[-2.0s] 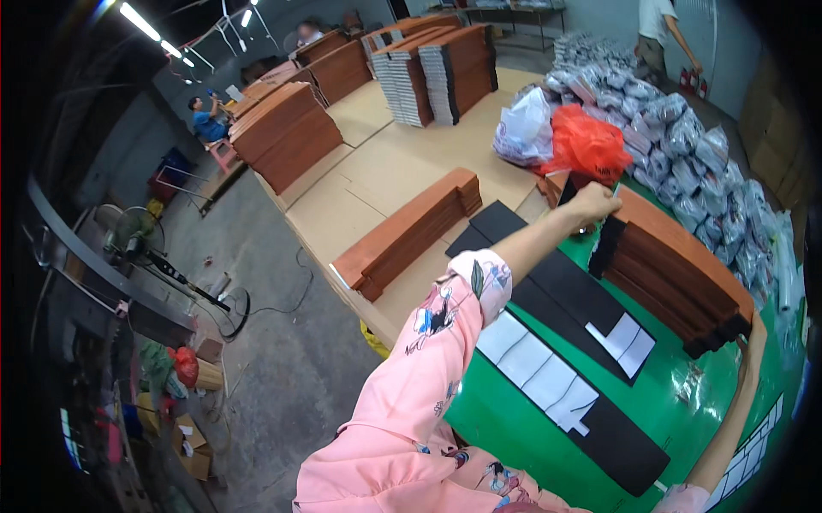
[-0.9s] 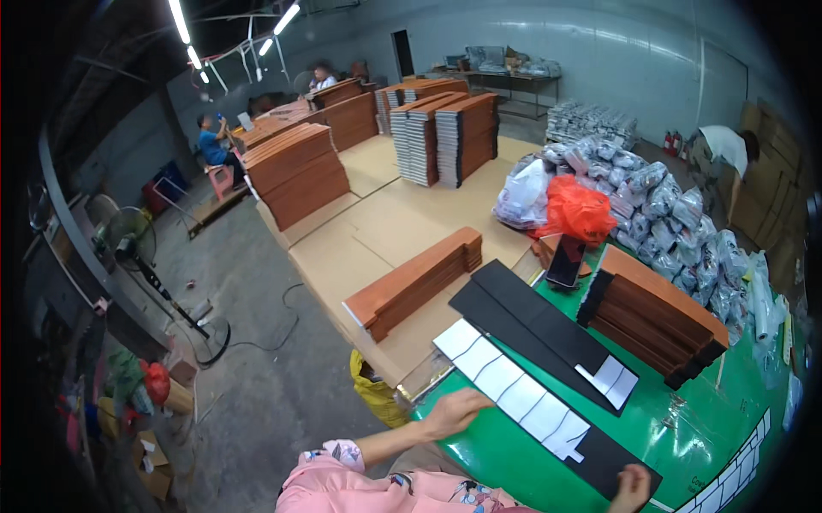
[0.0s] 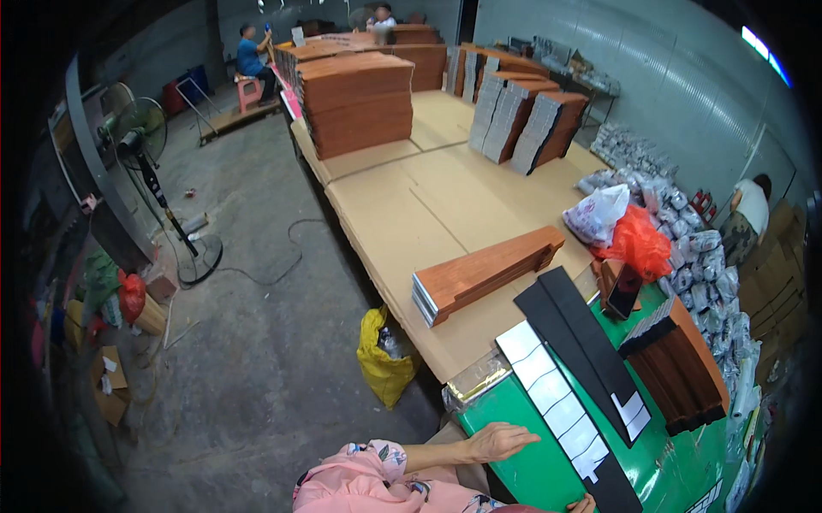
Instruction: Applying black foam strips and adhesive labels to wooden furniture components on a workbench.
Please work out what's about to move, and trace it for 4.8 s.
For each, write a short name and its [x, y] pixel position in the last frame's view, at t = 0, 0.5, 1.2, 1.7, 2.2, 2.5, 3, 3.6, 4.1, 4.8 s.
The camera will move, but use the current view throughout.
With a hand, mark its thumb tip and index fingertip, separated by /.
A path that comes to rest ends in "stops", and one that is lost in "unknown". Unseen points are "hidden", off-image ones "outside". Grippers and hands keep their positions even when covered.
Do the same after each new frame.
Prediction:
left hand: [524, 445]/[538, 437] [523, 453]/[539, 441] [519, 439]/[532, 427] [516, 429]/[529, 417] [517, 427]/[529, 413] [519, 427]/[530, 412] [523, 430]/[534, 417] [523, 428]/[532, 415] [522, 434]/[532, 421] [517, 433]/[527, 424]
right hand: [577, 504]/[583, 495] outside [573, 499]/[577, 491] [567, 495]/[568, 491] [563, 496]/[564, 491] [564, 494]/[564, 489] [571, 493]/[570, 489] [572, 493]/[571, 490] unknown

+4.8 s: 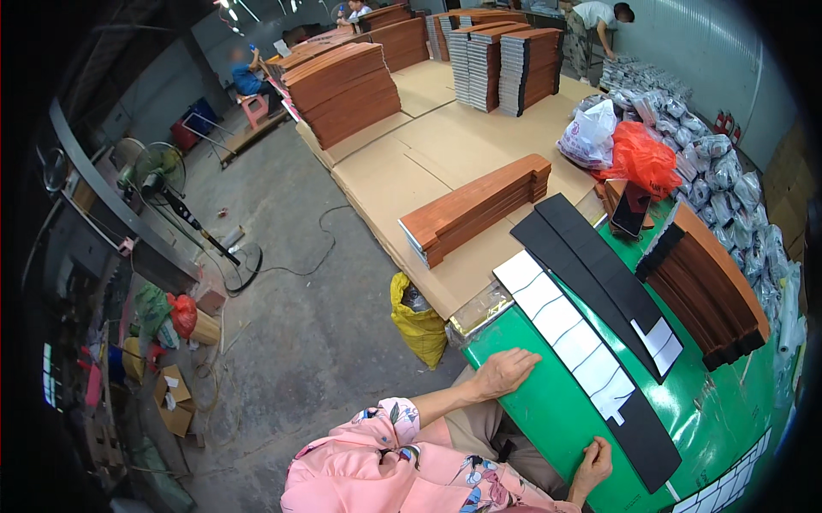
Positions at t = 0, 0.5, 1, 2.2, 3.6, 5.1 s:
reddish-brown wooden panel: [475, 191] [475, 191] [475, 191] [476, 192] [578, 439] [595, 451]
small black foam strip: hidden hidden hidden hidden [614, 425] [550, 398]
left hand: [530, 369]/[538, 358] [530, 369]/[538, 359] [530, 367]/[538, 358] [435, 236]/[418, 201] [531, 395]/[538, 376] [534, 395]/[544, 380]
right hand: [598, 443]/[597, 440] [597, 444]/[597, 440] [595, 446]/[595, 440] [601, 446]/[600, 441] [614, 427]/[621, 417] [538, 408]/[554, 396]

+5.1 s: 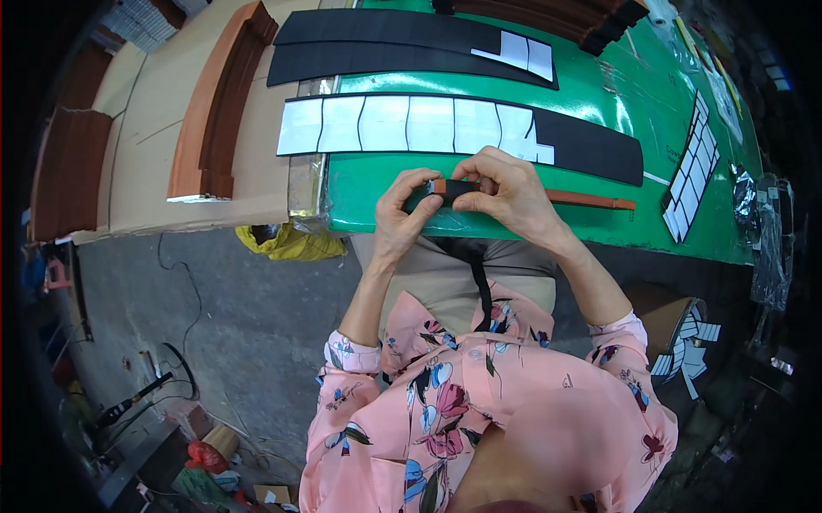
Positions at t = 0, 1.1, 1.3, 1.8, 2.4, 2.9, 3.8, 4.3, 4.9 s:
reddish-brown wooden panel: [555, 196] [548, 197] [548, 197] [557, 198] [573, 195] [527, 194] [524, 191] [516, 190] [523, 190]
small black foam strip: hidden hidden hidden hidden hidden hidden hidden [484, 49] [507, 44]
right hand: [458, 209]/[461, 182] [447, 201]/[453, 181] [447, 201]/[453, 181] [469, 202]/[466, 180] [501, 176]/[488, 160] [492, 57]/[492, 50] [490, 53]/[488, 52] [487, 53]/[488, 51] [515, 41]/[505, 43]

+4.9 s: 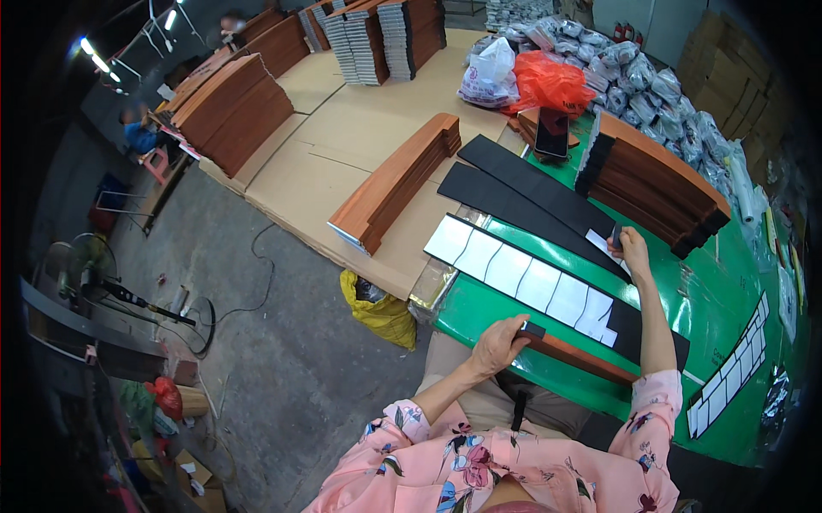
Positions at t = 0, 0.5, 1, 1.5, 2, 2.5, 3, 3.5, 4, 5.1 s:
reddish-brown wooden panel: [581, 359] [555, 335] [581, 349] [559, 339] [560, 340] [562, 341] [566, 340] [568, 337] [558, 338] [565, 338]
small black foam strip: [533, 331] [487, 289] [497, 296] [506, 299] [509, 299] [508, 300] [515, 301] [513, 295] [495, 294] [476, 302]
small black foam strip: [616, 236] [650, 343] [654, 364] [634, 375] [627, 373] [624, 373] [625, 372] [626, 371] [625, 377] [638, 383]
left hand: [526, 341]/[526, 315] [481, 301]/[478, 279] [564, 350]/[578, 330] [605, 374]/[610, 362] [607, 376]/[610, 365] [607, 376]/[610, 365] [607, 374]/[613, 362] [607, 374]/[616, 361] [605, 380]/[618, 375] [462, 282]/[465, 282]
right hand: [623, 235]/[615, 234] [652, 342]/[643, 335] [652, 366]/[647, 354] [626, 384]/[633, 371] [623, 382]/[628, 370] [621, 381]/[627, 370] [621, 380]/[627, 370] [620, 380]/[628, 369] [613, 393]/[625, 376] [640, 384]/[633, 375]

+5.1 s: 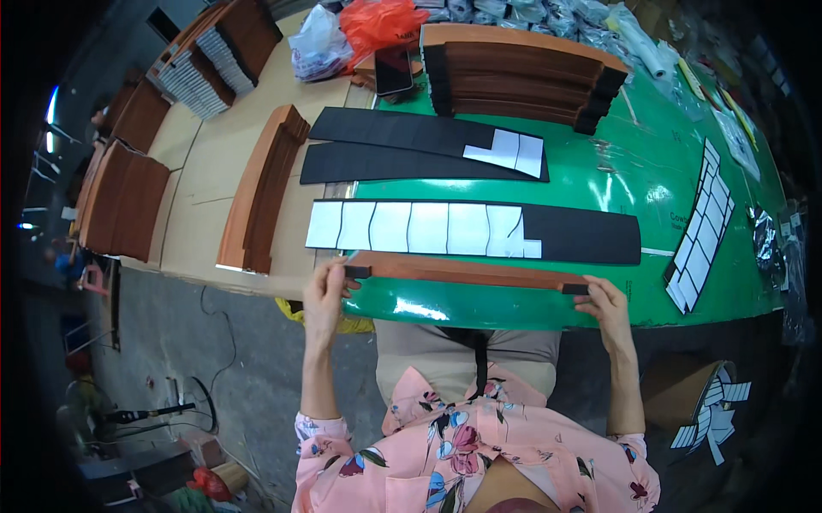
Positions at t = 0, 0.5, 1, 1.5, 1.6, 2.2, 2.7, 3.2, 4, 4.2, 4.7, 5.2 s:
reddish-brown wooden panel: [465, 271] [536, 21] [525, 29] stops
reddish-brown wooden panel: [249, 183] [249, 183] [249, 183] [249, 183] [249, 183] [259, 168] [482, 300] [504, 281] [500, 282] [503, 280] [506, 286] [511, 283]
small black foam strip: [358, 272] [429, 35] [431, 40] [426, 41] [426, 41] [426, 41] [426, 41] [426, 41] [426, 41] [426, 41] [426, 41] hidden
small black foam strip: [575, 289] [619, 63] [611, 65] stops
small black foam strip: hidden hidden hidden hidden hidden hidden hidden [542, 227] [534, 218] [536, 212] [562, 238] [495, 258]
left hand: [341, 258]/[350, 255] [418, 36]/[416, 27] [421, 36]/[427, 41] [415, 84]/[397, 59] [358, 136]/[352, 106] [254, 228]/[238, 218] [444, 307]/[441, 289] [431, 289]/[422, 256] [441, 290]/[430, 275] [441, 286]/[430, 271] [450, 291]/[440, 276] [452, 299]/[445, 279]
right hand: [594, 280]/[584, 273] [648, 77]/[649, 63] [623, 69]/[623, 61] [643, 86]/[645, 78] [652, 116]/[652, 106] [579, 210]/[568, 202] [514, 308]/[506, 291] [545, 241]/[544, 228] [548, 228]/[542, 226] [549, 220]/[543, 217] [565, 225]/[555, 223] [499, 263]/[491, 252]

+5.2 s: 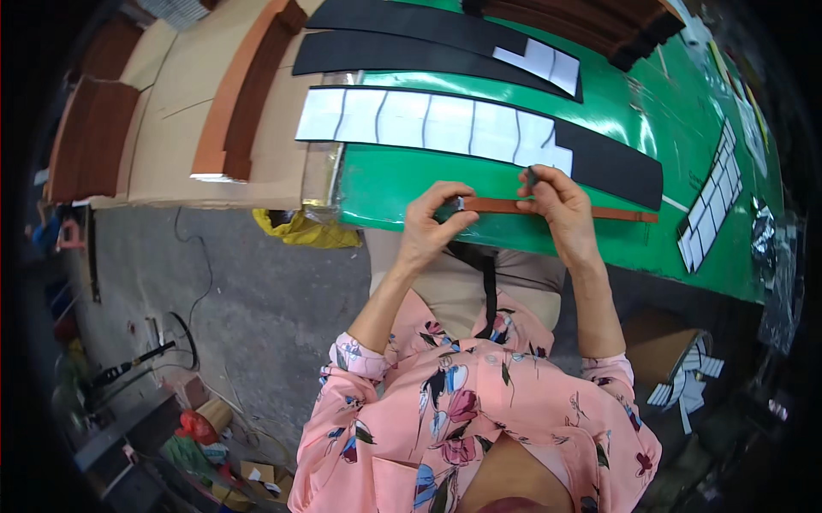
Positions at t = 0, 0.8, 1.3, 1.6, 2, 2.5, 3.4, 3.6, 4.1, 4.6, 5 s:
reddish-brown wooden panel: [546, 209] [573, 214] [572, 214] [571, 213] [573, 214] [579, 214] [558, 216] [556, 213] [550, 210] [562, 208] [508, 201]
small black foam strip: [532, 178] [475, 208] [474, 209] [476, 209] [477, 213] [480, 211] [488, 220] [485, 219] [454, 199] [413, 188] [417, 186]
small black foam strip: hidden hidden hidden hidden hidden hidden [518, 55] [514, 52] [562, 74] [624, 191] [611, 220]
left hand: [477, 219]/[469, 195] [478, 220]/[472, 200] [478, 220]/[473, 200] [475, 219]/[471, 198] [471, 222]/[469, 200] [470, 221]/[468, 205] [476, 213]/[483, 213] [478, 216]/[482, 213] [439, 191]/[444, 197] [546, 219]/[556, 194] [595, 226]/[595, 211]
right hand: [537, 184]/[526, 171] [489, 221]/[486, 200] [487, 220]/[485, 201] [492, 219]/[489, 195] [490, 224]/[492, 201] [488, 224]/[491, 204] [518, 62]/[517, 56] [518, 61]/[516, 58] [566, 66]/[554, 73] [626, 197]/[617, 187] [615, 228]/[620, 214]

